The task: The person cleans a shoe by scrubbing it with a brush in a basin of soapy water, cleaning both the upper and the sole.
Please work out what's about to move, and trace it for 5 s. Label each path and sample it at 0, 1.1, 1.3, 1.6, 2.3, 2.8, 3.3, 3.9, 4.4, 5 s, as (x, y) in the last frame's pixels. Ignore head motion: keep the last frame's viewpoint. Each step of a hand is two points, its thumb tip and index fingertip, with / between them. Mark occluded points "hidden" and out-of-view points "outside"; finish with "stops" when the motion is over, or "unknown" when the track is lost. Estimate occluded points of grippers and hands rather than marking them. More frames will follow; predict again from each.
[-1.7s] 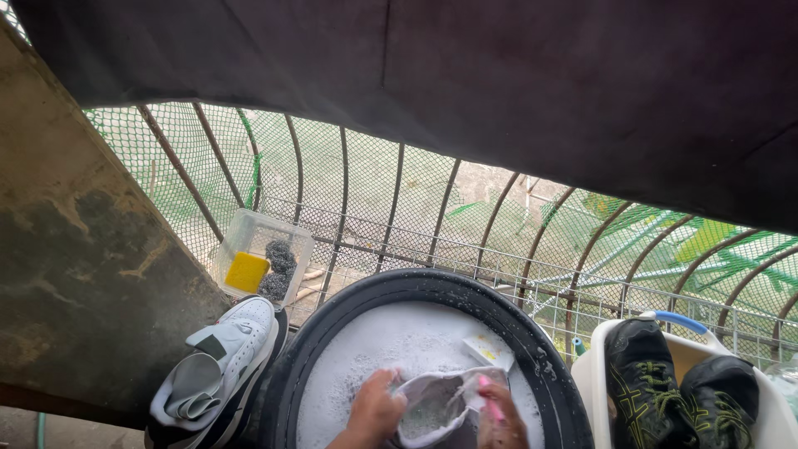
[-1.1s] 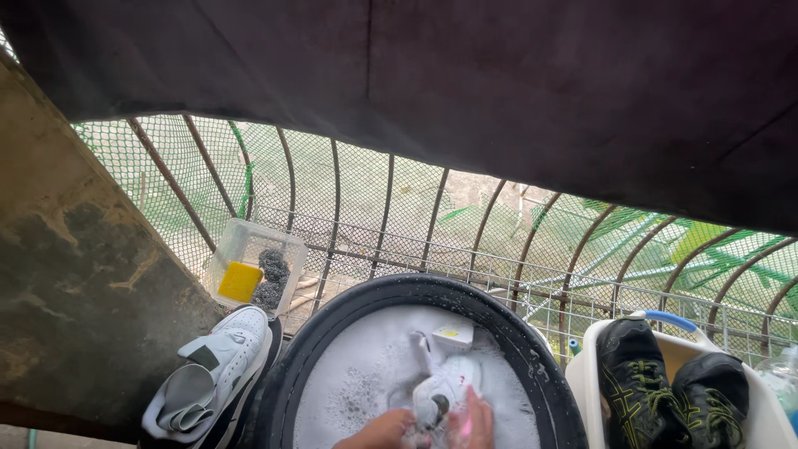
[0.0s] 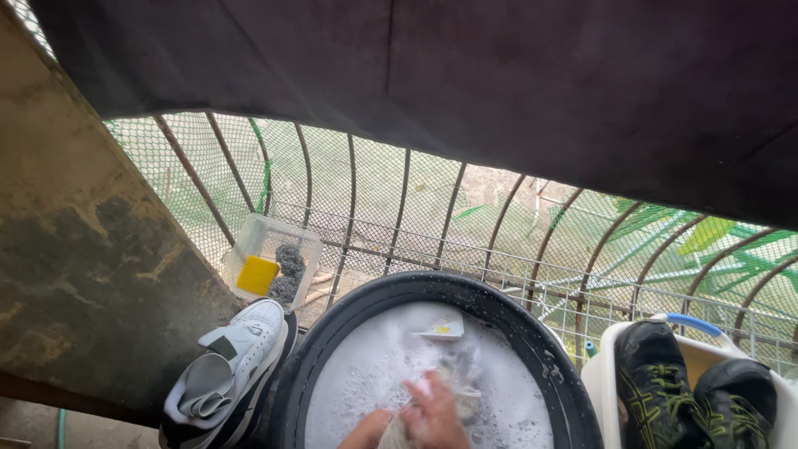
white sneaker with dark swoosh and strap: (430, 409) (418, 417) (416, 423) (413, 431) (428, 434) (420, 448) outside (417, 420) (409, 413) (407, 417)
white scrub brush with yellow label: (441, 329) (441, 329) (441, 329) (441, 329) (441, 329) (441, 329) (441, 329) (441, 329) (451, 353) (465, 384)
pink soap bar: (424, 388) (426, 396) (455, 389) (424, 408) (479, 399) (452, 415) (466, 401) (488, 414) hidden hidden
left hand: (406, 407)/(401, 408) (403, 427)/(387, 407) (402, 429)/(386, 407) (399, 439)/(381, 411) outside/(382, 425) (408, 446)/(412, 438) (395, 431)/(424, 441) (367, 424)/(405, 420) (356, 418)/(397, 411) (369, 416)/(406, 417)
right hand: (404, 407)/(404, 380) (414, 412)/(417, 383) (433, 388)/(457, 358) (410, 417)/(422, 379) (448, 402)/(471, 378) (428, 420)/(447, 385) (461, 393)/(464, 380) (477, 408)/(488, 388) (455, 390)/(456, 332) (447, 400)/(448, 383)

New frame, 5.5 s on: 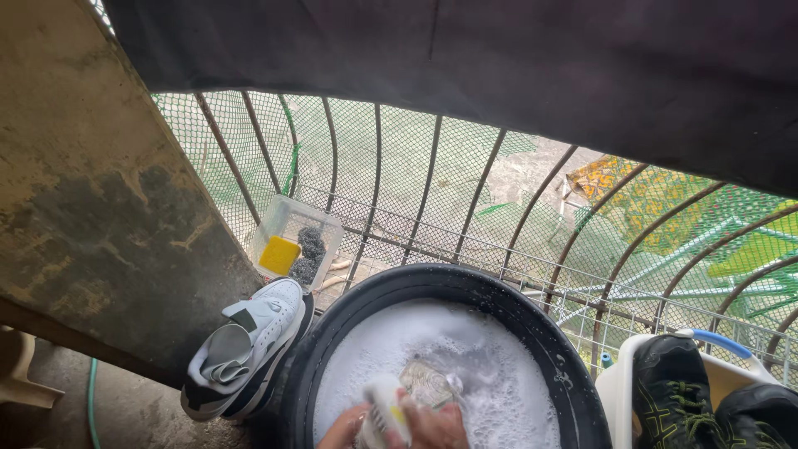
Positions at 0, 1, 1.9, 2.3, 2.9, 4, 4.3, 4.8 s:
white sneaker with dark swoosh and strap: (419, 402) (396, 399) (405, 411) (407, 411) (421, 390) (413, 371) (435, 367) (429, 363)
white scrub brush with yellow label: (389, 412) (429, 387) (435, 384) (425, 396) (461, 374) (433, 362) (479, 365) (449, 358)
left hand: (361, 388)/(391, 397) (360, 374)/(371, 367) (409, 424)/(405, 400) (411, 417)/(407, 399) (423, 443)/(416, 408) (417, 405)/(392, 407) (421, 404)/(404, 396) (422, 400)/(404, 401)
right hand: (389, 428)/(402, 386) (419, 435)/(435, 342) (414, 400)/(441, 360) (402, 416)/(425, 370) (431, 388)/(457, 350) (410, 375)/(440, 342) (449, 365)/(484, 344) (424, 371)/(457, 344)

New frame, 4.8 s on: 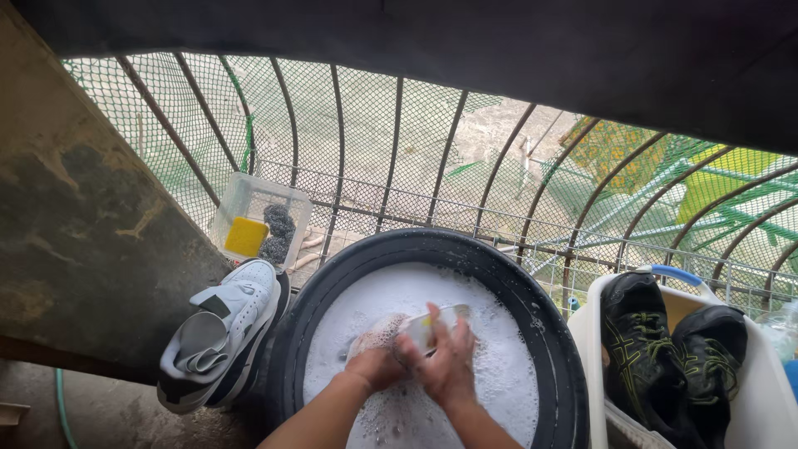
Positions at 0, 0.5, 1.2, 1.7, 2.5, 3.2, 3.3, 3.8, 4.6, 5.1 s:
white sneaker with dark swoosh and strap: (411, 334) (400, 353) (424, 346) (420, 356) (432, 341) (420, 360) (419, 363) (433, 353) (441, 342) (430, 355)
white scrub brush with yellow label: (430, 327) (408, 350) (466, 351) (470, 339) (453, 353) (445, 336) (455, 334) (491, 323) (504, 319) (479, 317)
left hand: (408, 370)/(391, 373) (402, 379)/(390, 378) (399, 387)/(382, 373) (376, 386)/(371, 376) (408, 382)/(403, 362) (412, 392)/(404, 366) (413, 398)/(411, 369) (414, 397)/(407, 355) (420, 385)/(409, 339) (424, 393)/(414, 345)
right hand: (407, 342)/(438, 312) (388, 363)/(419, 324) (443, 353)/(475, 325) (447, 338)/(479, 319) (425, 363)/(458, 331) (416, 348)/(453, 314) (426, 341)/(464, 309) (459, 324)/(498, 302) (471, 318)/(514, 297) (442, 323)/(488, 290)

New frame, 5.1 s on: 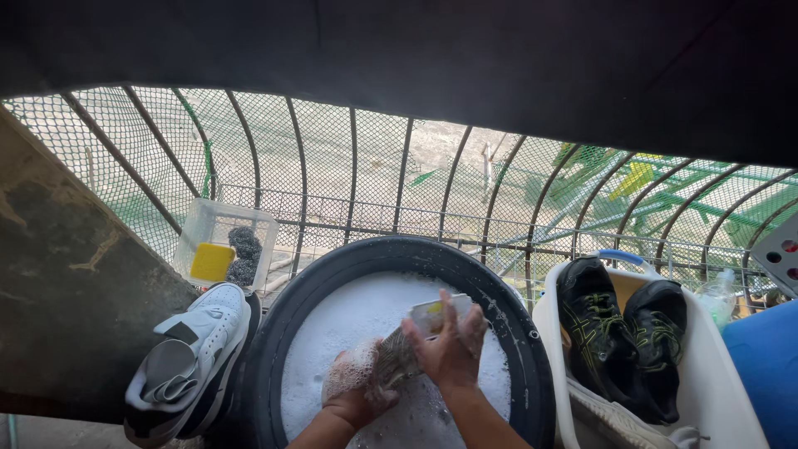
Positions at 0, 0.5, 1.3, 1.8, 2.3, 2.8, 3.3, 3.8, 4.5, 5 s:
white sneaker with dark swoosh and strap: (399, 355) (406, 344) (404, 334) (413, 345) (403, 355) (403, 352) (398, 347) (389, 371) (389, 371) (385, 353)
white scrub brush with yellow label: (439, 313) (405, 337) (455, 321) (405, 368) (450, 329) (464, 323) (418, 363) (404, 333) (463, 374) (463, 388)
left hand: (395, 392)/(382, 348) (403, 386)/(385, 352) (389, 390)/(361, 331) (394, 394)/(369, 338) (386, 407)/(375, 356) (381, 408)/(364, 357) (381, 403)/(353, 353) (385, 416)/(367, 362) (375, 387)/(352, 371) (368, 373)/(372, 379)
right hand: (405, 323)/(446, 287) (380, 365)/(403, 311) (425, 336)/(461, 298) (394, 388)/(418, 332) (423, 352)/(448, 304) (435, 337)/(466, 303) (403, 385)/(428, 333) (385, 352)/(411, 303) (444, 372)/(465, 348) (356, 385)/(368, 391)

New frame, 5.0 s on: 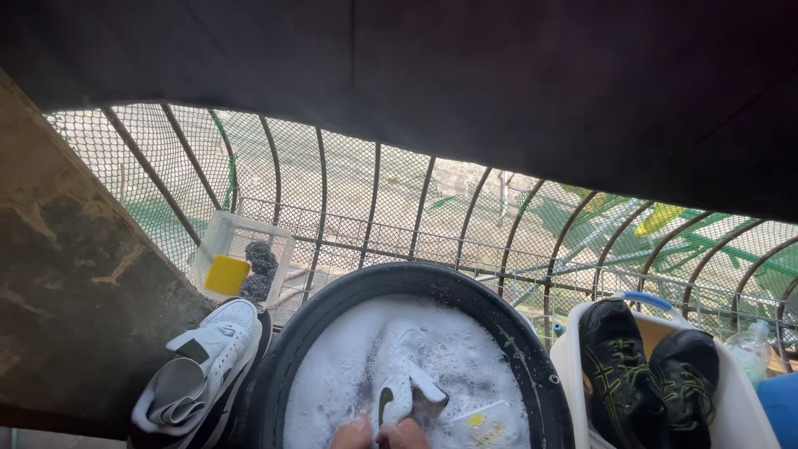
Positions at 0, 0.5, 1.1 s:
white sneaker with dark swoosh and strap: (399, 378) (406, 375) (423, 358)
left hand: (380, 398)/(383, 404) (392, 410)/(398, 395) (413, 389)/(384, 369)
right hand: (369, 412)/(380, 419) (393, 400)/(399, 395) (418, 407)/(428, 394)

